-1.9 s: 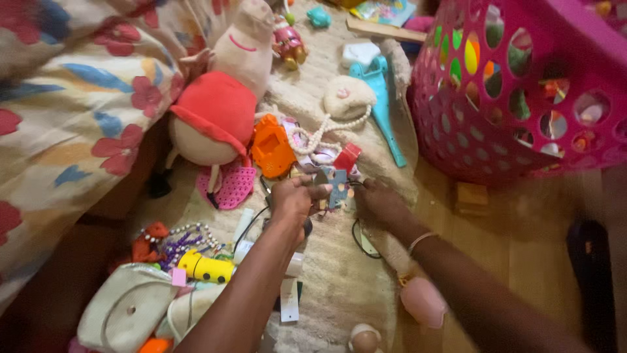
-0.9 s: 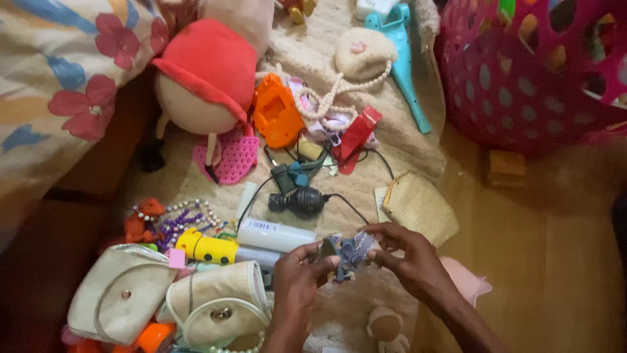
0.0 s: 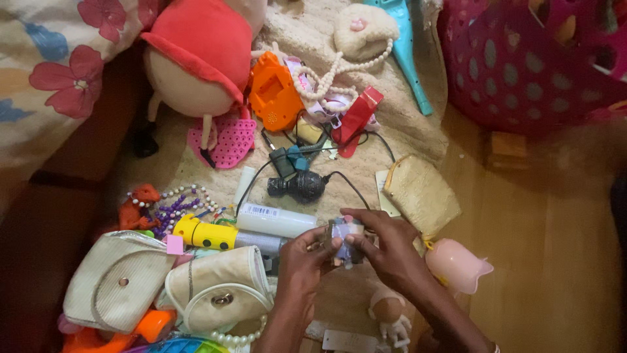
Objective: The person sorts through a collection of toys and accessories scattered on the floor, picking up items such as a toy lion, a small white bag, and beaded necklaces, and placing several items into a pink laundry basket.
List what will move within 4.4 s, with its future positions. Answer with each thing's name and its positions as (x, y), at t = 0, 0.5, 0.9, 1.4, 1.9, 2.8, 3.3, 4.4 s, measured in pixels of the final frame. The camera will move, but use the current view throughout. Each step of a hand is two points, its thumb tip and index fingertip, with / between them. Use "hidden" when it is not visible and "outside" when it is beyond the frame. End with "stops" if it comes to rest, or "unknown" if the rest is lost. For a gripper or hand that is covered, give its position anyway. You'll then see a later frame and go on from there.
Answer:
stack of puzzle pieces: (344, 241) (341, 228) (276, 211) (259, 214) (313, 235) (265, 208) (268, 217) (322, 230)
white tag with red logo: (296, 275) (296, 275) (296, 275) (315, 250) (333, 240) (257, 208) (265, 219) (320, 212)
blue puzzle piece: hidden hidden hidden (281, 314) hidden hidden (306, 274) (319, 228)
left hand: (338, 238)/(338, 230) (334, 224)/(332, 221) (261, 206)/(264, 201) (243, 215)/(247, 206) (318, 231)/(315, 224) (259, 208)/(254, 197) (270, 221)/(264, 209) (325, 232)/(319, 216)
right hand: (348, 238)/(346, 212) (344, 229)/(356, 199) (309, 301)/(298, 261) (332, 265)/(326, 249) (346, 231)/(346, 226) (297, 284)/(305, 271) (326, 278)/(328, 275) (326, 257)/(341, 251)

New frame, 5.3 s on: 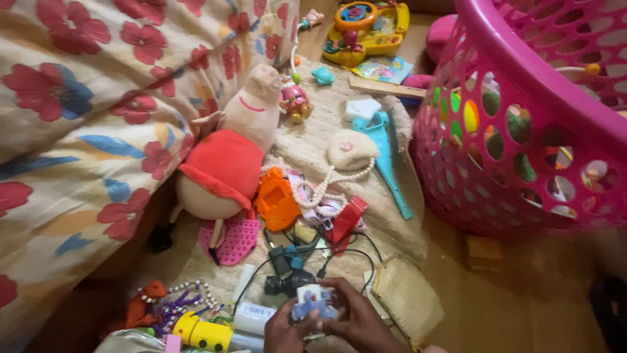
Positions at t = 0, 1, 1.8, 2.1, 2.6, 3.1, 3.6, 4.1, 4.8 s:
stack of puzzle pieces: (313, 305) (211, 313) (226, 305) (251, 310) (276, 321) (292, 324) (297, 322) (288, 316) (222, 317)
white tag with red logo: (311, 295) (198, 306) (213, 299) (240, 301) (267, 310) (290, 309) (287, 304) (284, 299) (211, 306)
blue puzzle piece: (313, 306) (213, 311) (227, 303) (250, 309) (272, 320) (283, 322) hidden hidden hidden
light blue puzzle piece: hidden (297, 302) (297, 302) (303, 298) (313, 291) (306, 321) (301, 315) (292, 315) (220, 324)
black toy microphone: (291, 283) (352, 253) (373, 254) stops
white bottle with barcode: (255, 319) (255, 319) (322, 277) (326, 285) stops
yellow flashlight with clear tube: (221, 338) (221, 338) (221, 338) (221, 338) (221, 338) (221, 338) (221, 338) (221, 338) (238, 332)
left hand: (315, 312)/(309, 299) (212, 315)/(203, 302) (227, 307)/(222, 299) (251, 310)/(247, 302) (278, 320)/(274, 311) (298, 325)/(293, 315) (298, 317)/(304, 307) (284, 313)/(292, 301) (218, 321)/(217, 308)
right hand: (321, 325)/(320, 288) (335, 297)/(343, 262) (352, 296)/(350, 261) (305, 321)/(291, 300) (318, 284)/(311, 281) (304, 324)/(299, 298) (300, 325)/(292, 305) (297, 335)/(286, 300) (279, 336)/(277, 313)

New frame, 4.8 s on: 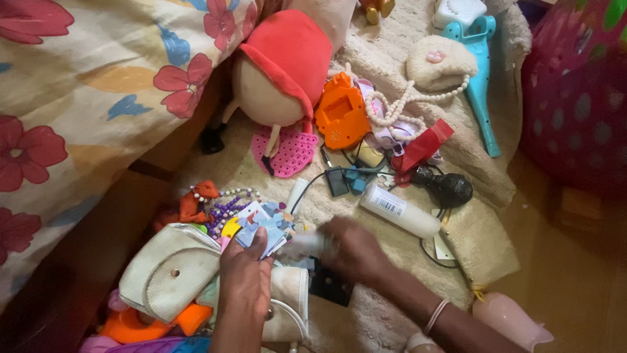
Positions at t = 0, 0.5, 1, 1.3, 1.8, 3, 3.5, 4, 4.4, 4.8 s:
stack of puzzle pieces: (265, 227) (234, 224) (244, 226) (248, 225) (258, 226) (361, 246) (352, 232) (339, 219) (339, 220) (349, 239)
white tag with red logo: (254, 214) (220, 213) (229, 215) (236, 213) (246, 212) (357, 225) (350, 218) (327, 202) (327, 203) (343, 216)
light blue puzzle piece: (263, 233) (230, 230) (240, 234) (244, 232) (254, 232) (356, 256) hidden hidden hidden hidden
pale gray puzzle piece: hidden hidden (303, 268) (303, 268) (303, 269) (367, 240) (357, 231) (333, 216) (335, 217) hidden
yellow flashlight with clear tube: (282, 244) (279, 239) (285, 235) (284, 222) stops
left hand: (262, 230)/(260, 217) (232, 230)/(226, 216) (241, 229)/(237, 218) (248, 230)/(243, 219) (258, 229)/(252, 214) (339, 237)/(358, 227) (354, 234)/(356, 221) (330, 219)/(332, 206) (332, 220)/(335, 208) (347, 234)/(354, 224)
right hand: (323, 255)/(322, 233) (292, 287)/(303, 264) (315, 284)/(312, 261) (314, 272)/(310, 254) (315, 278)/(304, 264) (375, 247)/(380, 237) (364, 242)/(376, 223) (366, 332)/(359, 324) (357, 350)/(357, 338) (383, 242)/(398, 238)

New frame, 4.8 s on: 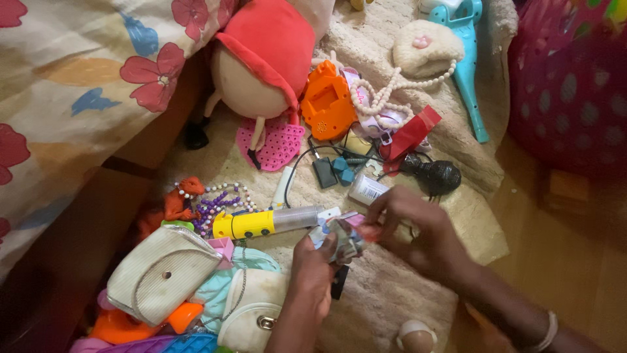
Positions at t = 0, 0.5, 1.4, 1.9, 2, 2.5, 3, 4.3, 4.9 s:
stack of puzzle pieces: (336, 238) (353, 231) (357, 224) (339, 216) (341, 215) (333, 208) (331, 208) (324, 226) (361, 230)
dark red tag with pink label: (364, 230) (345, 224) (344, 227) (322, 225) (322, 225) (314, 220) (311, 219) (330, 227) (340, 233)
small brown gourd pot: hidden hidden hidden hidden hidden (386, 231) (390, 257) stops
cream card packet with red edge: hidden hidden hidden hidden hidden hidden hidden (371, 225) (400, 206)
left hand: (334, 234)/(341, 223) (327, 226)/(348, 223) (354, 234)/(359, 224) (327, 220)/(327, 206) (328, 222)/(331, 207) (318, 217)/(320, 207) (316, 217)/(315, 203) (338, 227)/(340, 214) (346, 231)/(351, 217)
right hand: (367, 240)/(381, 235) (359, 270)/(363, 258) (355, 272)/(354, 255) (363, 334)/(347, 304) (365, 334)/(347, 301) (358, 272)/(345, 232) (344, 319)/(331, 282) (370, 228)/(371, 208) (398, 211)/(400, 193)

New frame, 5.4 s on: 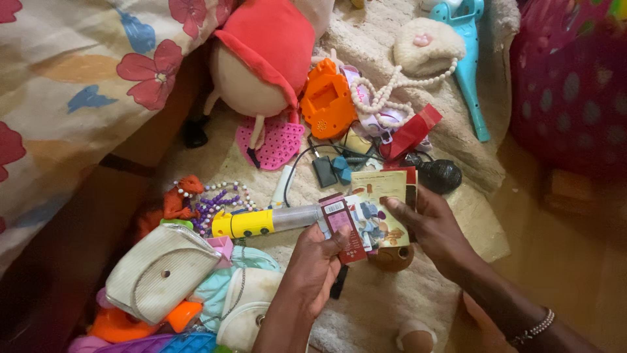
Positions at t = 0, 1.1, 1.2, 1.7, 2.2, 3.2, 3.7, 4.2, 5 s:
stack of puzzle pieces: (365, 223) (349, 217) (345, 218) (365, 204) (391, 196) (362, 216) (411, 208) (397, 241) (350, 243)
cream purse with pearl handle: (251, 312) (251, 312) (251, 312) (251, 312) (302, 279) (359, 272) (366, 260) (364, 262) (354, 237)
dark red tag with pink label: (342, 227) (331, 230) (327, 228) (350, 207) (377, 200) (350, 227) (396, 213) (391, 256) (342, 247)
cream card packet with red edge: (384, 206) (341, 199) (336, 199) (359, 188) (383, 182) (354, 200) (403, 193) (395, 235) (353, 234)
left hand: (347, 224)/(355, 210) (339, 230)/(343, 208) (335, 228)/(338, 206) (306, 276)/(298, 254) (294, 254)/(278, 233) (375, 265)/(343, 238) (379, 258)/(350, 227) (343, 270)/(319, 232) (339, 262)/(314, 228)
right hand: (391, 198)/(381, 192) (344, 252)/(340, 196) (339, 251)/(332, 195) (349, 225)/(354, 198) (374, 216)/(373, 187) (352, 241)/(347, 218) (398, 226)/(397, 203) (401, 263)/(390, 234) (343, 256)/(357, 232)

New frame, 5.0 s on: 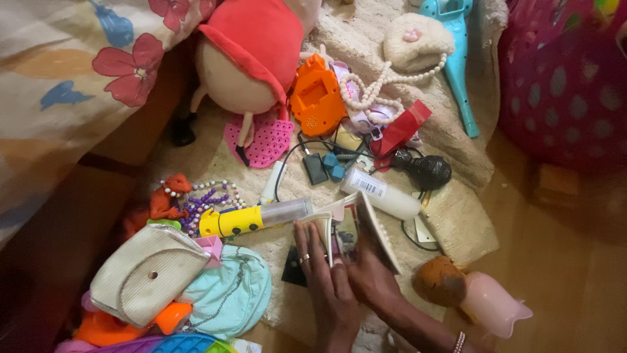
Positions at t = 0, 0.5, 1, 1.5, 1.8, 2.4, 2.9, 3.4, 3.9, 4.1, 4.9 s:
cream purse with pearl handle: (348, 235) (349, 235) (352, 231) (359, 229) (360, 236) (356, 238) (364, 244) (345, 235) (333, 245) stops
black card with holes: (295, 267) (295, 267) (295, 267) (295, 267) (295, 267) (310, 272) (353, 232) (382, 216) (329, 217) (321, 223) (323, 246)
left hand: (333, 260)/(308, 226) (327, 257)/(300, 227) (337, 257)/(310, 224) (371, 254)/(326, 219) (346, 252)/(310, 229) (312, 271)/(292, 256) (358, 232)/(343, 205) (322, 248)/(324, 233) (321, 267)/(325, 227) (325, 278)/(327, 251) (338, 295)/(336, 277)
right hand: (337, 254)/(352, 229) (340, 235)/(350, 235) (361, 234)/(357, 229) (369, 224)/(369, 209) (368, 215)/(365, 199) (354, 229)/(368, 224) (382, 215)/(353, 242) (394, 216)/(384, 206) (351, 221)/(344, 209) (344, 222)/(338, 210) (353, 238)/(339, 227)

